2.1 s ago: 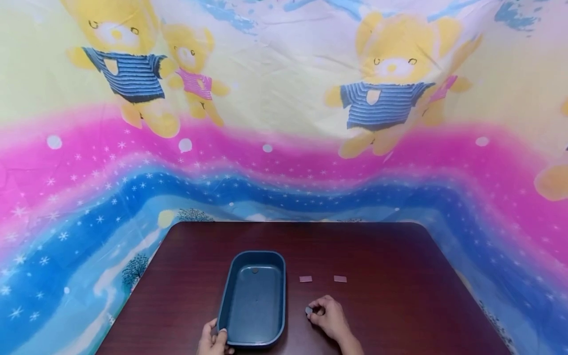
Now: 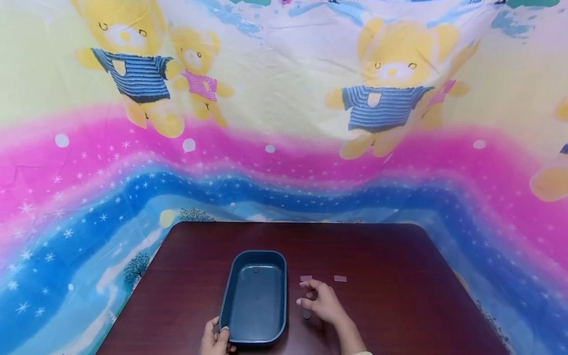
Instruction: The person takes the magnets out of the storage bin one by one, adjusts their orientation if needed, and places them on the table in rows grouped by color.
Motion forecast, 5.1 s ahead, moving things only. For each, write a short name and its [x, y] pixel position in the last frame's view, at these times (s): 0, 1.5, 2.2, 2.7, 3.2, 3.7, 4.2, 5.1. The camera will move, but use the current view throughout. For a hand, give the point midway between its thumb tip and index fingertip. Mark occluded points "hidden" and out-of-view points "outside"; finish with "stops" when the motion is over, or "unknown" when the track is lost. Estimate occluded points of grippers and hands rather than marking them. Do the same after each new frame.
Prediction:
small round gray magnet: [257, 269] hidden hidden hidden hidden [248, 290] [248, 293] [248, 298]
right hand: [301, 295] [262, 271] [258, 277] [259, 278] [258, 277] [254, 291] [249, 293] [248, 299]

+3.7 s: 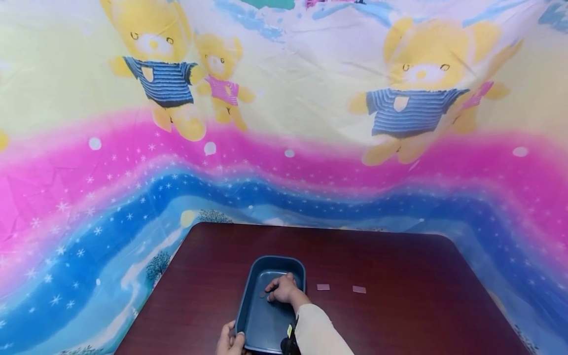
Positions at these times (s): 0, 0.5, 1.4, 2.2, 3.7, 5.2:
small round gray magnet: [264, 295] [263, 298] [263, 303] [263, 305] [266, 291] [297, 293]
right hand: [270, 297] [264, 298] [263, 304] [265, 306] [269, 291] [297, 294]

